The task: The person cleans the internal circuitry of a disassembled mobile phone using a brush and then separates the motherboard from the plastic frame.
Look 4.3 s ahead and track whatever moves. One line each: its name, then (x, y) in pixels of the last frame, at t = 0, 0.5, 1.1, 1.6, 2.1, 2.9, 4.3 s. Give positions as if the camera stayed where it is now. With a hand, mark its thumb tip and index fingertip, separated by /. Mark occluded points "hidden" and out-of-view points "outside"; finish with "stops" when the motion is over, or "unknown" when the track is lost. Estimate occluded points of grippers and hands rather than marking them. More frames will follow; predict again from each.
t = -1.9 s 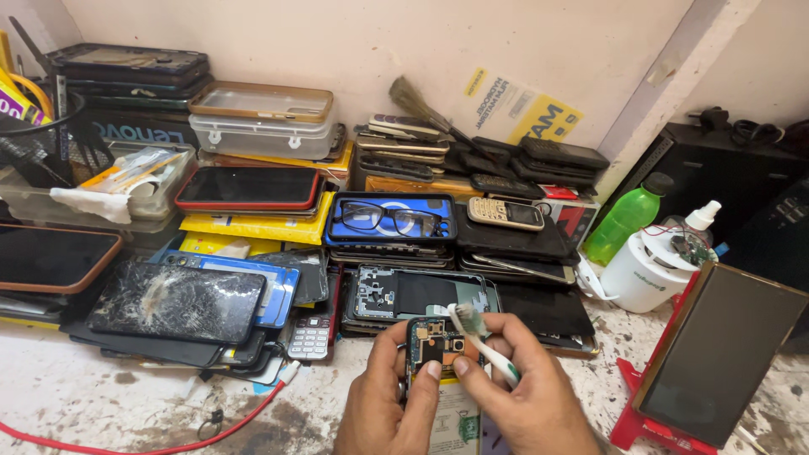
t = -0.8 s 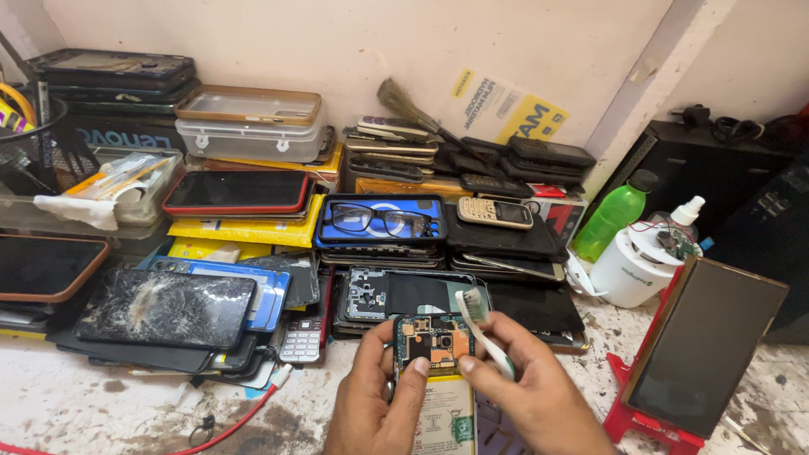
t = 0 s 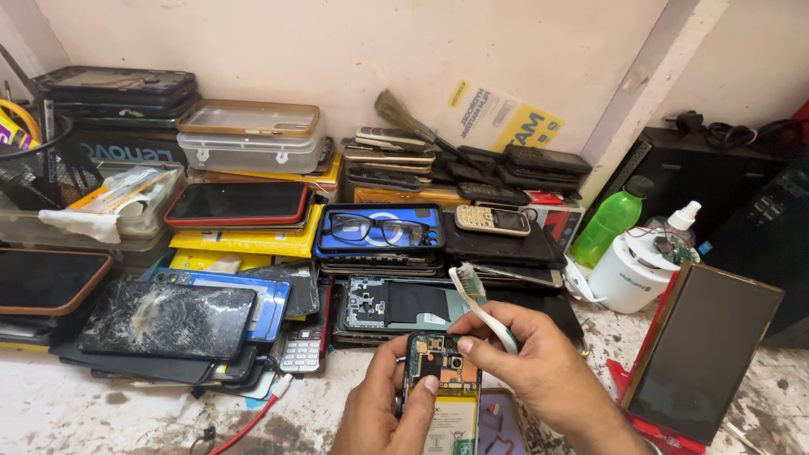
white and green toothbrush: (493, 322) (480, 327) (533, 329) (513, 363) (525, 364) (550, 373) (548, 369)
left hand: (427, 381)/(424, 337) (428, 385)/(426, 338) (415, 364)/(432, 345) (409, 362)/(426, 343) (442, 386)/(435, 342) (435, 395)/(434, 341) (436, 398)/(431, 342)
right hand: (463, 345)/(453, 339) (450, 350)/(457, 350) (502, 333)/(490, 323) (478, 380)/(474, 336) (490, 372)/(484, 342) (505, 377)/(499, 359) (494, 379)/(500, 356)

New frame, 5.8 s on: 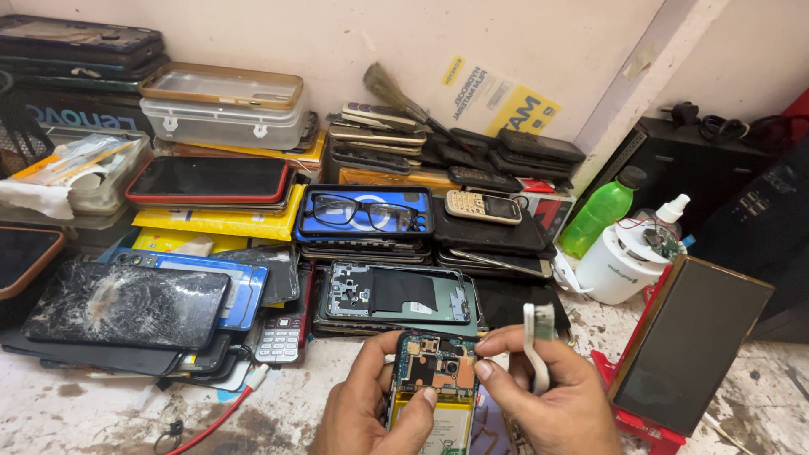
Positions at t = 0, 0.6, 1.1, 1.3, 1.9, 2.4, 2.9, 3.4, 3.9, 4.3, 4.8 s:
opened smartphone with exposed motherboard and battery: (435, 401) (437, 402) (440, 401) (441, 402) (440, 404) (441, 405) (441, 405) (438, 402) (427, 408) (432, 427) (440, 435)
white and green toothbrush: (537, 361) (541, 357) (540, 347) (540, 347) (533, 343) (529, 340) (533, 340) (536, 346) (546, 367) (547, 378) (562, 420)
left hand: (425, 393)/(421, 333) (425, 396)/(423, 336) (427, 398)/(419, 334) (429, 400)/(420, 334) (430, 406)/(422, 339) (432, 406)/(422, 343) (431, 406)/(419, 342) (428, 401)/(422, 336) (420, 384)/(416, 338) (421, 381)/(414, 334) (439, 389)/(433, 345)
right hand: (483, 373)/(485, 353) (486, 374)/(490, 357) (492, 366)/(499, 349) (489, 363)/(495, 334) (489, 361)/(484, 343) (488, 360)/(482, 341) (488, 361)/(483, 341) (501, 361)/(494, 332) (568, 414)/(542, 374) (557, 424)/(537, 376) (470, 384)/(470, 346)

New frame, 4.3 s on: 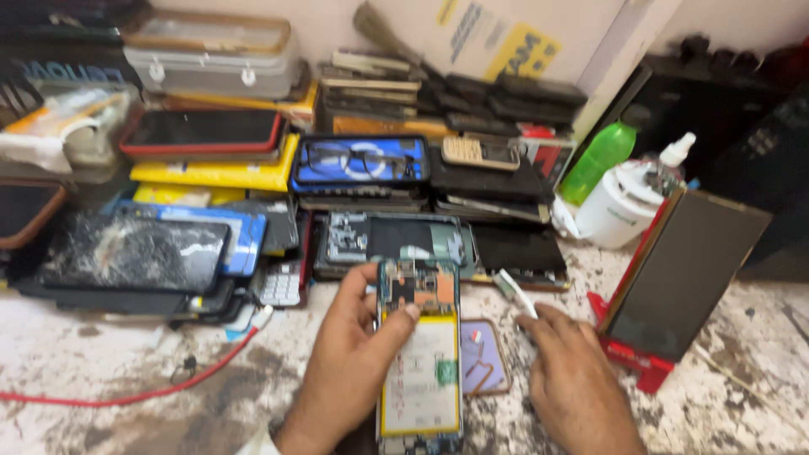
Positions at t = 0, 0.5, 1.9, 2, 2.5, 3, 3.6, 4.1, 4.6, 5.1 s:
opened smartphone with exposed motherboard and battery: (420, 356) (428, 364) (449, 340) (450, 339) (430, 340) (386, 361) (247, 374) (297, 385) (366, 410) (388, 428)
white and green toothbrush: (533, 313) (523, 341) stops
short orange flex cable with black end: hidden hidden hidden hidden hidden hidden (400, 364) (401, 362) (392, 372) (380, 387)
left hand: (408, 315)/(401, 273) (425, 320)/(419, 282) (423, 360)/(413, 312) (430, 383)/(425, 327) (412, 387)/(403, 329) (368, 399)/(356, 352) (251, 404)/(223, 361) (292, 400)/(282, 364) (349, 414)/(353, 368) (372, 412)/(385, 387)
right hand: (543, 356)/(525, 314) (457, 318)/(458, 285) (470, 357)/(468, 328) (475, 357)/(471, 328) (472, 407)/(457, 354) (424, 430)/(430, 362) (444, 387)/(445, 372) (417, 372)/(421, 357) (452, 374)/(454, 362) (405, 393)/(401, 379)

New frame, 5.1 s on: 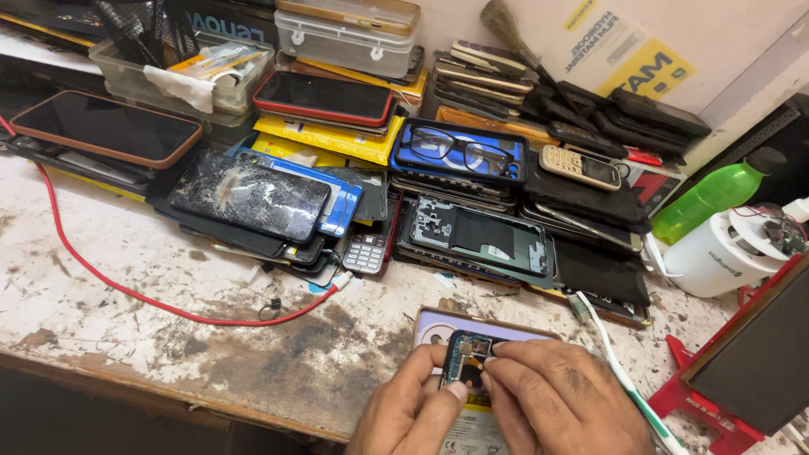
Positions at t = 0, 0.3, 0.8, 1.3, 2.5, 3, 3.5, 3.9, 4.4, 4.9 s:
opened smartphone with exposed motherboard and battery: (470, 404) (470, 406) (470, 408) (476, 404) (484, 400) (472, 367) (409, 350) (373, 335) (272, 332) (288, 326)
left hand: (454, 385)/(467, 366) (455, 375)/(467, 368) (456, 371)/(466, 374) (445, 365)/(460, 371) (467, 389)/(470, 359) (446, 327)/(452, 305) (397, 360)/(388, 315) (360, 338)/(351, 292) (254, 346)/(251, 298) (277, 347)/(266, 307)
right hand: (494, 376)/(498, 361) (491, 384)/(493, 367) (486, 393)/(490, 379) (500, 395)/(521, 360) (521, 376)/(518, 353) (511, 415)/(505, 391) (572, 412)/(568, 398) (570, 423)/(565, 393) (550, 384)/(540, 364) (491, 273)/(498, 241)

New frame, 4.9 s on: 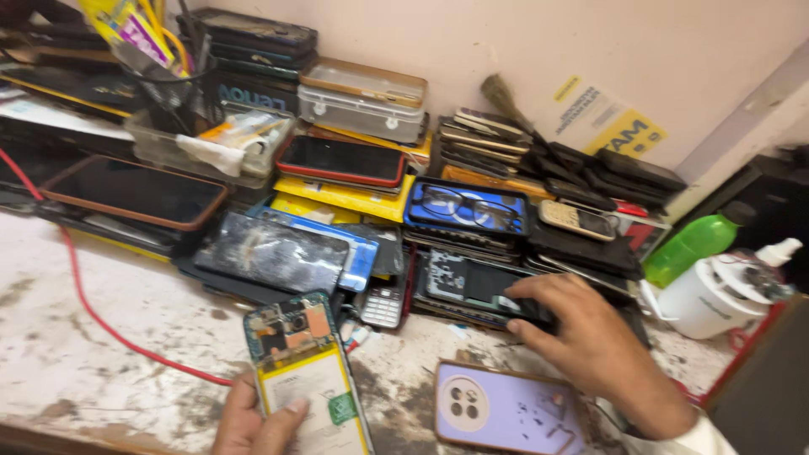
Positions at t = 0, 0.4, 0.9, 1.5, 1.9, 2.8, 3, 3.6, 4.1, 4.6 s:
opened smartphone with exposed motherboard and battery: (306, 383) (309, 382) (394, 384) (392, 399) (389, 408) (451, 417) (476, 420) (523, 439) stops
grey plastic phone frame with black film: (490, 284) (502, 283) (525, 318) (512, 367) (433, 341) (431, 374) stops
thin bent copper flex cable: (560, 437) (560, 437) hidden hidden hidden hidden (593, 439) (499, 444) stops
left hand: (295, 406)/(284, 364) (298, 402)/(285, 363) (385, 402)/(358, 348) (339, 389)/(352, 350) (337, 401)/(351, 373) (411, 407)/(418, 377) (438, 406)/(452, 377) outside/(502, 412) outside/(506, 410) outside/(502, 413)
right hand: (509, 326)/(513, 295) (529, 313)/(532, 300) (589, 332)/(573, 324) (572, 383)/(564, 365) (492, 391)/(499, 380) outside/(570, 447) (604, 438)/(604, 424) (515, 453)/(525, 438) outside/(523, 446) (514, 453)/(523, 439)

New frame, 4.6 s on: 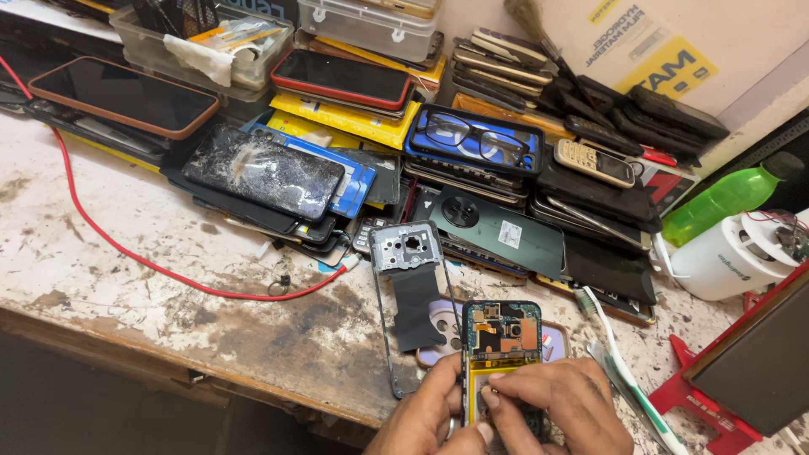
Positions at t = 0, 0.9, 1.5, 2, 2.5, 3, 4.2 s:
opened smartphone with exposed motherboard and battery: (503, 383) (507, 389) (510, 398) (505, 400) (500, 403) (498, 405) (482, 359)
left hand: (483, 430)/(488, 352) (477, 421)/(492, 360) (482, 434)/(482, 368) (474, 433)/(472, 372) (471, 434)/(469, 375) (481, 436)/(466, 374) (472, 381)/(460, 323)
right hand: (493, 389)/(504, 377) (486, 392)/(512, 365) (505, 393)/(554, 309) (502, 389)/(547, 305) (497, 388)/(543, 306) (494, 390)/(535, 321) (499, 399)/(516, 357)

